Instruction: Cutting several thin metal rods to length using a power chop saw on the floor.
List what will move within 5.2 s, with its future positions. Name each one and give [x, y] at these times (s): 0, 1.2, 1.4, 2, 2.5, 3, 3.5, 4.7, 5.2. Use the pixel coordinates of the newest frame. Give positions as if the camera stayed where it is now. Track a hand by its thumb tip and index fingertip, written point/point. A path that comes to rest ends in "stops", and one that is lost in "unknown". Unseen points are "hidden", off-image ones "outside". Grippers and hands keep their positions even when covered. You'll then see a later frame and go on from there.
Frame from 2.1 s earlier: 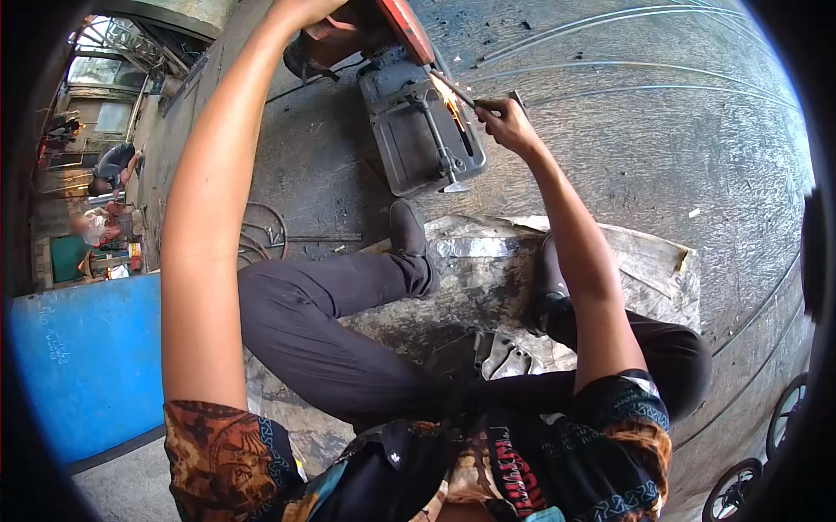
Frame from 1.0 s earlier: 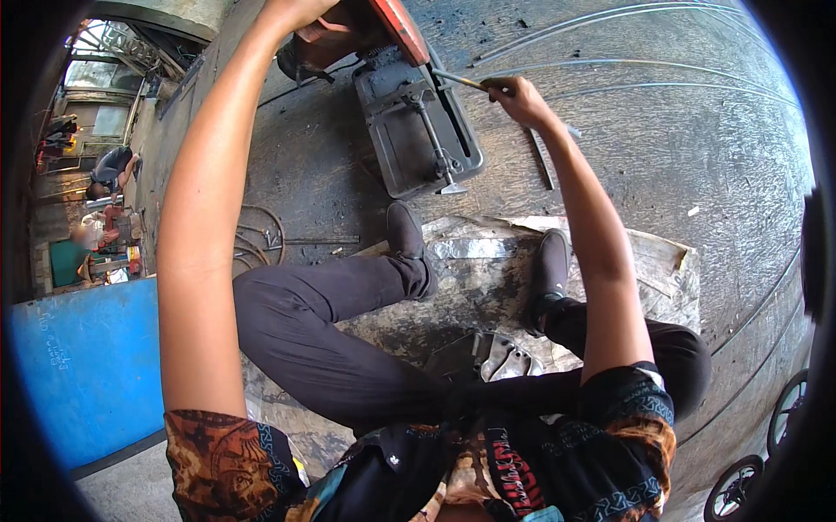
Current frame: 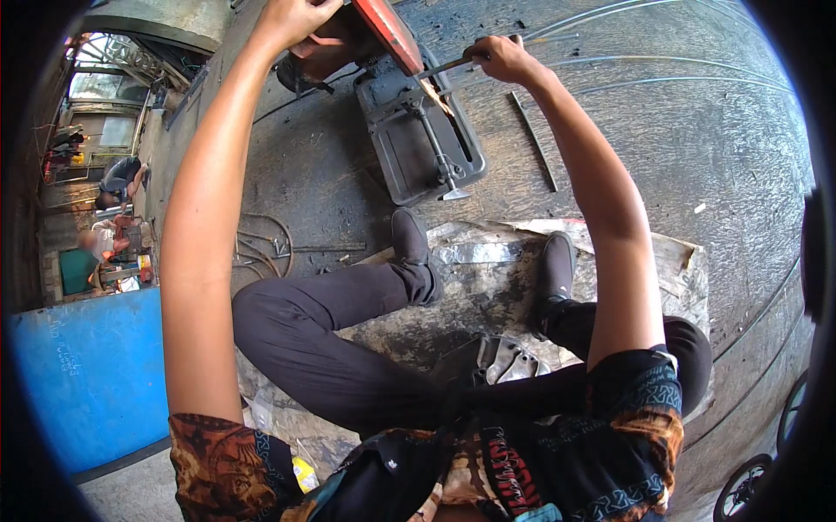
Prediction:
cut metal rod: [468, 60] [469, 61] [472, 68] [498, 80] [559, 86] [598, 37] [525, 79] [416, 109] [391, 121]
left hand: outside outside outside outside [327, 0]/outside [398, 84]/[404, 80] [461, 113]/[471, 83] [345, 126]/[359, 110] [325, 139]/[337, 124]
right hand: [479, 59]/[464, 56] [483, 62]/[468, 61] [483, 67]/[470, 66] [484, 80]/[476, 74] [538, 64]/[537, 69] [635, 28]/[620, 30] [623, 89]/[604, 83] [441, 126]/[434, 94] [463, 112]/[448, 111]

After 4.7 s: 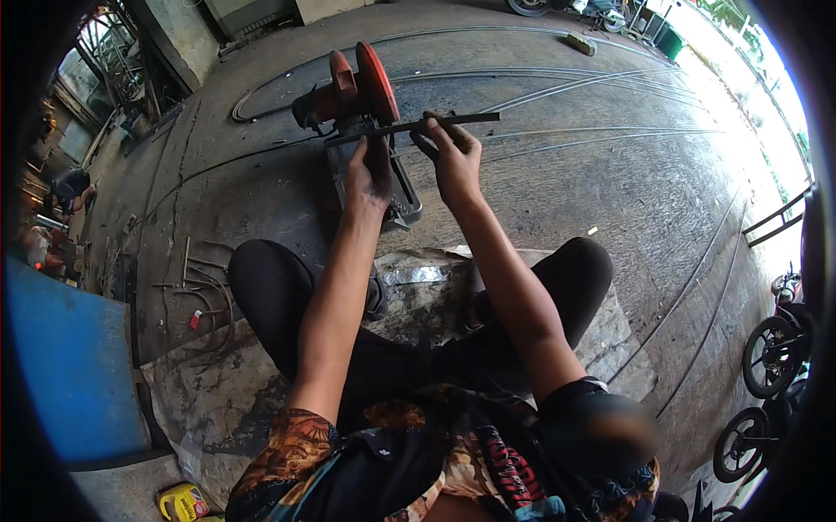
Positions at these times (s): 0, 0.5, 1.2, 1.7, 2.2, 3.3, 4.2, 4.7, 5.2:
cut metal rod: [413, 125] [391, 136] [333, 172] [334, 205] [319, 203] [286, 196] [251, 221] [253, 232] [269, 248]
left hand: [362, 136]/[373, 129] [354, 136]/[358, 133] [278, 185]/[283, 183] [304, 216]/[303, 214] [312, 217]/[309, 211] [302, 221]/[299, 218] [255, 243]/[252, 239] [237, 239]/[243, 236] [259, 253]/[262, 257]
right hand: [433, 123]/[427, 115] [432, 133]/[423, 134] [358, 163]/[356, 167] [352, 193]/[354, 195] [338, 190]/[340, 190] [294, 175]/[297, 167] [268, 207]/[270, 211] [281, 210]/[280, 212] [296, 240]/[293, 241]

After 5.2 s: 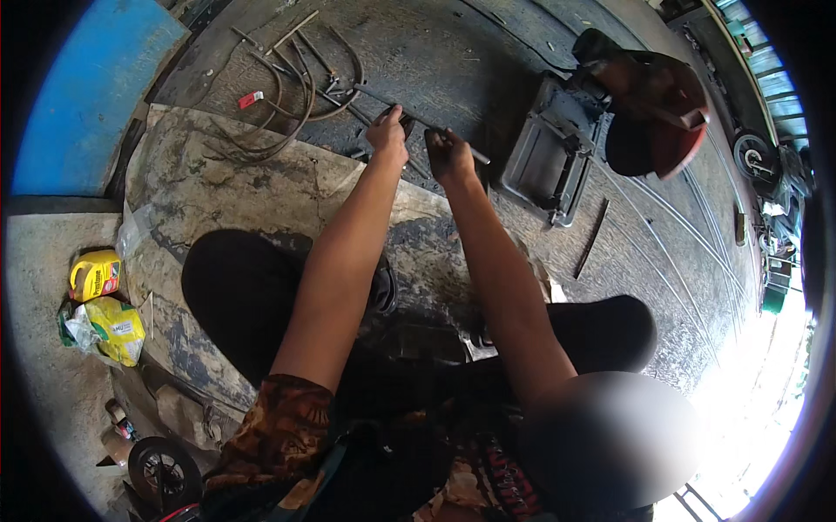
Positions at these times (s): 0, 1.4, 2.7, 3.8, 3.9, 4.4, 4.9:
cut metal rod: [423, 121] [384, 135] [380, 135] [396, 146] stops
left hand: [393, 103]/[390, 108] [361, 143]/[359, 136] [368, 145]/[363, 136] [495, 191]/[495, 169] [503, 191]/[504, 169] [551, 204]/[555, 189] [489, 189]/[491, 178]
right hand: [443, 129]/[439, 127] [400, 139]/[399, 134] [393, 147]/[393, 143] [512, 216]/[519, 213] [517, 219]/[524, 217] [552, 223]/[547, 230] [497, 212]/[502, 211]

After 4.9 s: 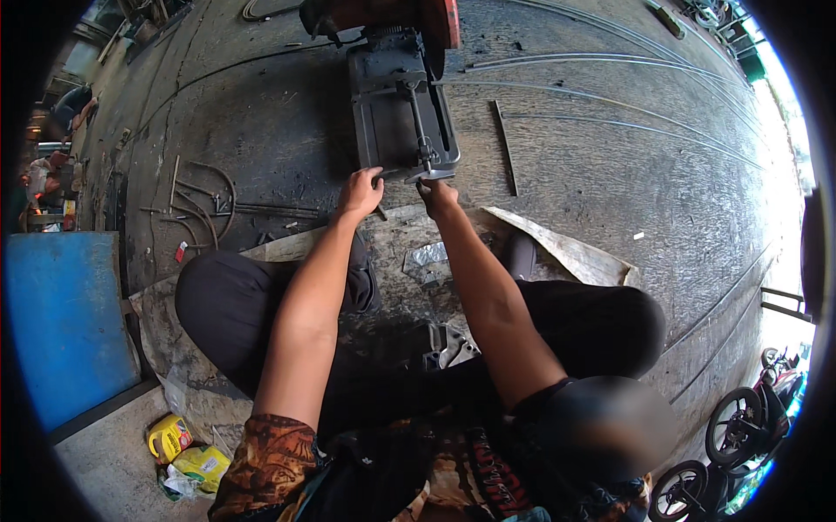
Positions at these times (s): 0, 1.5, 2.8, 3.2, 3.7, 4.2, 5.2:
long thin metal rod: [611, 106] [611, 106] [641, 101] [621, 95] [606, 94] stops
red and gray chop saw: [398, 70] [435, 46] [426, 57] stops
left hand: [386, 177]/[384, 167] outside [481, 104]/[485, 88] [490, 101]/[491, 86] [503, 86]/[504, 84] [505, 87]/[505, 88] [487, 86]/[488, 85]
right hand: [426, 186]/[432, 182] [468, 20]/[481, 5] [530, 79]/[533, 78] [533, 93]/[535, 95] [550, 90]/[543, 83] [555, 90]/[554, 90] [517, 87]/[514, 88]

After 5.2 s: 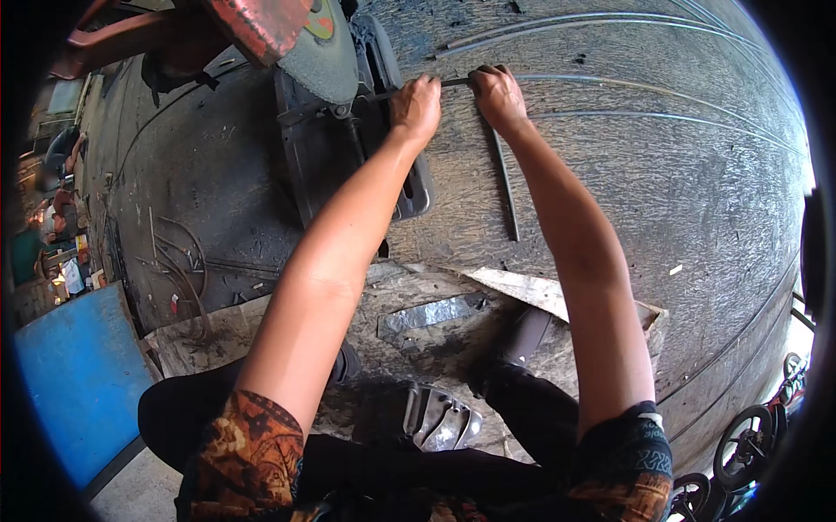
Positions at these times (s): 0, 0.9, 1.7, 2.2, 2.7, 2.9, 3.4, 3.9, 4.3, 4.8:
long thin metal rod: [601, 80] [599, 80] [598, 78] [577, 72] [599, 78] [585, 75] stops
left hand: [429, 91]/[431, 88] [420, 92]/[421, 92] [412, 89]/[407, 94] [403, 91]/[398, 95] [420, 93]/[409, 89] [413, 103]/[407, 85] [375, 212]/[372, 196] [384, 243]/[377, 231] [381, 234]/[382, 225] [380, 234]/[381, 224]
right hand: [475, 83]/[471, 84] [514, 73]/[514, 80] [515, 67]/[518, 74] [502, 70]/[505, 77] [503, 74]/[505, 80] [484, 77]/[485, 83] [432, 213]/[432, 200] [378, 237]/[394, 229] [378, 228]/[392, 227] [380, 227]/[392, 225]

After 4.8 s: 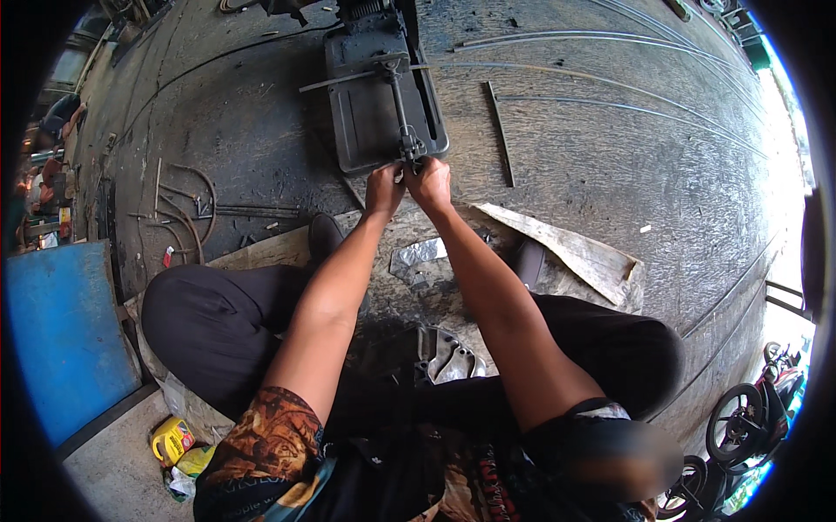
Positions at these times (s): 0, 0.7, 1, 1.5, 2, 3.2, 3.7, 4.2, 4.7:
short metal rod: [354, 193] [354, 193] [354, 193] [363, 188] [335, 177] [384, 84] [373, 80] [376, 77] [363, 85]
left hand: [404, 174]/[406, 166] [370, 176]/[368, 164] [322, 167]/[324, 151] [330, 162]/[336, 159] [323, 177]/[327, 174] [362, 88]/[365, 84] [360, 87]/[360, 81] [351, 77]/[353, 79] [339, 84]/[336, 83]
right hand: [408, 163]/[416, 165] [402, 161]/[421, 145] [350, 174]/[354, 159] [362, 188]/[364, 188] [365, 188]/[370, 188] [430, 83]/[429, 89] [427, 70]/[421, 73] [434, 63]/[430, 65] [413, 83]/[413, 75]

